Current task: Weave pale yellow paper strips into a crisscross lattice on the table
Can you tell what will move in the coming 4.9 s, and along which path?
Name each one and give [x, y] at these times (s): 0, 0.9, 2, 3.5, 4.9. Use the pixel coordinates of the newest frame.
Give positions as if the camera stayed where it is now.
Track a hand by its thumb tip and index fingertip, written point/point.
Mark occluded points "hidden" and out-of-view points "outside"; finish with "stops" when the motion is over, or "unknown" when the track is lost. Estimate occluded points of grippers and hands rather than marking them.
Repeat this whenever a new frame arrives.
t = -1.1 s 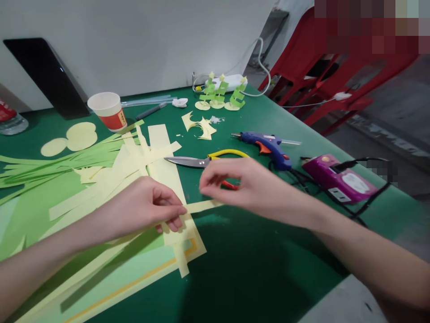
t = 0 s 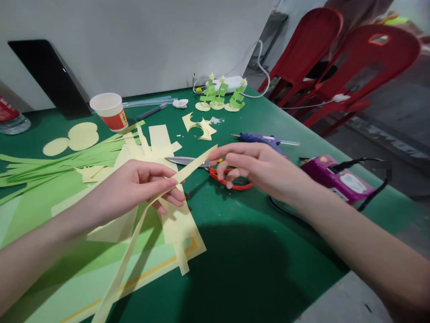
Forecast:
long pale yellow folded paper strip: [146, 205] [181, 212] [203, 174] [251, 126] [228, 135]
left hand: [180, 182]/[185, 189] [196, 195]/[201, 216] [199, 202]/[203, 221] [171, 195]/[197, 191] [189, 176]/[192, 170]
right hand: [219, 156]/[210, 163] [189, 169]/[198, 172] [200, 144]/[201, 158] [253, 99]/[268, 127] [211, 137]/[217, 158]

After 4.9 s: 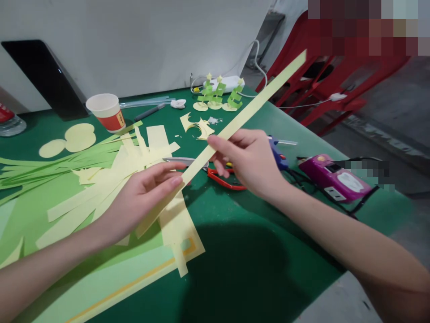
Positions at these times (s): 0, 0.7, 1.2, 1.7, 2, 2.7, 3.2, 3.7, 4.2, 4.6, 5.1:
long pale yellow folded paper strip: [225, 135] [276, 164] [280, 126] [268, 115] [244, 127] [198, 183] [182, 192] [152, 191] [180, 206] [181, 209] [164, 173]
left hand: [186, 178]/[189, 171] [182, 186]/[185, 190] [177, 179]/[177, 186] [162, 158]/[175, 160] [174, 173]/[175, 184] [180, 198]/[182, 200] [165, 193]/[168, 208] [166, 195]/[169, 210] [167, 215]/[175, 215] [161, 213]/[168, 215] unknown
right hand: [208, 138]/[214, 159] [180, 191]/[192, 190] [233, 145]/[249, 156] [265, 104]/[282, 120] [191, 169]/[202, 187] [189, 188]/[187, 192] [199, 187]/[199, 193] [182, 191]/[183, 192] [193, 206]/[194, 213] [195, 210]/[194, 216] [226, 184]/[232, 188]

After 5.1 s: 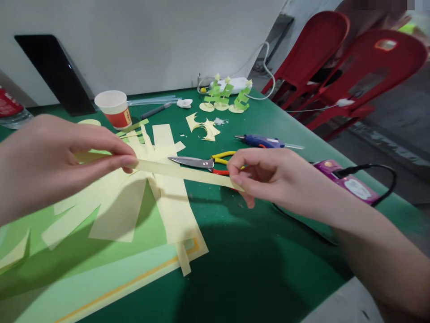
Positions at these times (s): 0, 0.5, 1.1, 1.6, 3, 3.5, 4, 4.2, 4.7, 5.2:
long pale yellow folded paper strip: [171, 170] [179, 182] [155, 179] [151, 174] [148, 135] [151, 177] [146, 179] [149, 173] [114, 121] [121, 128]
scissors with red and yellow handles: [212, 164] [212, 164] [212, 164] [212, 164] [212, 164] [212, 164] [213, 163] [216, 165] [237, 149] [216, 186]
right hand: [234, 184]/[241, 188] [227, 195]/[235, 200] [195, 190]/[203, 201] [204, 199]/[207, 195] [209, 202]/[228, 224] [207, 197]/[229, 206] [233, 174]/[218, 158] [236, 177]/[216, 158] [230, 182]/[209, 156] [230, 215]/[192, 201]

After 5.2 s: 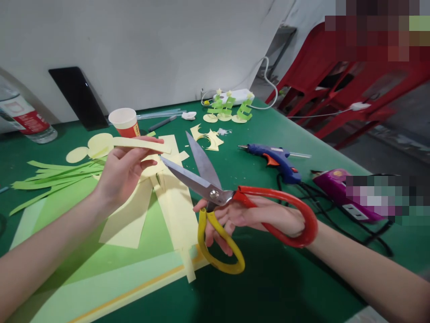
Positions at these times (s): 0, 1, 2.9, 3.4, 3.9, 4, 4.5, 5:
long pale yellow folded paper strip: [133, 144] [148, 165] [160, 160] [163, 169] [170, 176] [170, 177] [169, 175] [170, 170]
scissors with red and yellow handles: [218, 196] [216, 201] [214, 204] [215, 207] [216, 211] stops
left hand: [148, 146]/[155, 142] [182, 175]/[181, 174] [174, 163]/[175, 168] [181, 178]/[183, 180] [187, 193]/[193, 181] [186, 194]/[194, 179] [186, 191]/[196, 177] [176, 170]/[178, 171]
right hand: [232, 224]/[195, 210] [226, 219]/[193, 216] [225, 236]/[193, 217] unknown

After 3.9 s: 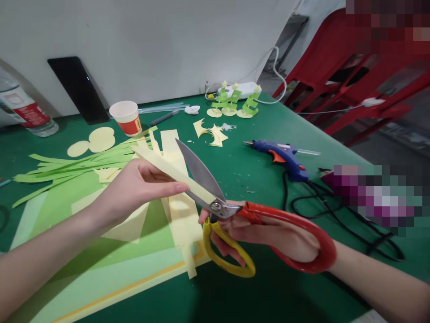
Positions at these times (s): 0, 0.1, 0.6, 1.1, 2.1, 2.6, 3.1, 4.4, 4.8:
long pale yellow folded paper strip: [171, 170] [171, 172] [171, 170] [172, 164] [165, 160] [172, 164] [145, 134] [156, 159] [158, 160]
scissors with red and yellow handles: [219, 208] [219, 211] [218, 209] [220, 207] [219, 207] [218, 206] [227, 190] [211, 164] [211, 164]
left hand: [189, 188]/[195, 177] [188, 190]/[196, 174] [188, 187]/[199, 172] [178, 165]/[180, 166] [184, 178]/[185, 169] [183, 175]/[183, 166] [131, 117]/[140, 124] [179, 178]/[179, 169] [183, 184]/[190, 169]
right hand: [228, 230]/[199, 225] [229, 231]/[203, 228] [223, 229]/[208, 233] [230, 234]/[209, 223] [223, 224]/[211, 231] [221, 228]/[207, 228] [223, 207]/[219, 203] [189, 187]/[192, 198] [190, 211]/[193, 204]

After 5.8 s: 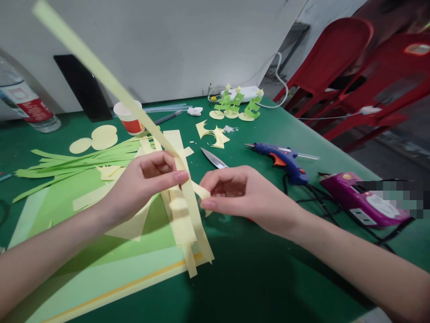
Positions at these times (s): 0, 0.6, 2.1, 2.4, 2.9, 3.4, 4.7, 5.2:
long pale yellow folded paper strip: [171, 151] [190, 172] [167, 201] [189, 186] [196, 178] [197, 183] [201, 187] [198, 185]
left hand: [189, 177]/[182, 181] [200, 197]/[192, 182] [127, 110]/[132, 106] [135, 111]/[161, 128] [192, 189]/[180, 204] [193, 195]/[179, 212] [193, 209]/[185, 219] [194, 208]/[184, 223]
right hand: [197, 212]/[202, 203] [192, 202]/[206, 206] [181, 260]/[183, 272] [183, 219]/[189, 234] [200, 188]/[211, 204] [200, 193]/[221, 210] [203, 206]/[228, 220] [204, 205]/[232, 217]

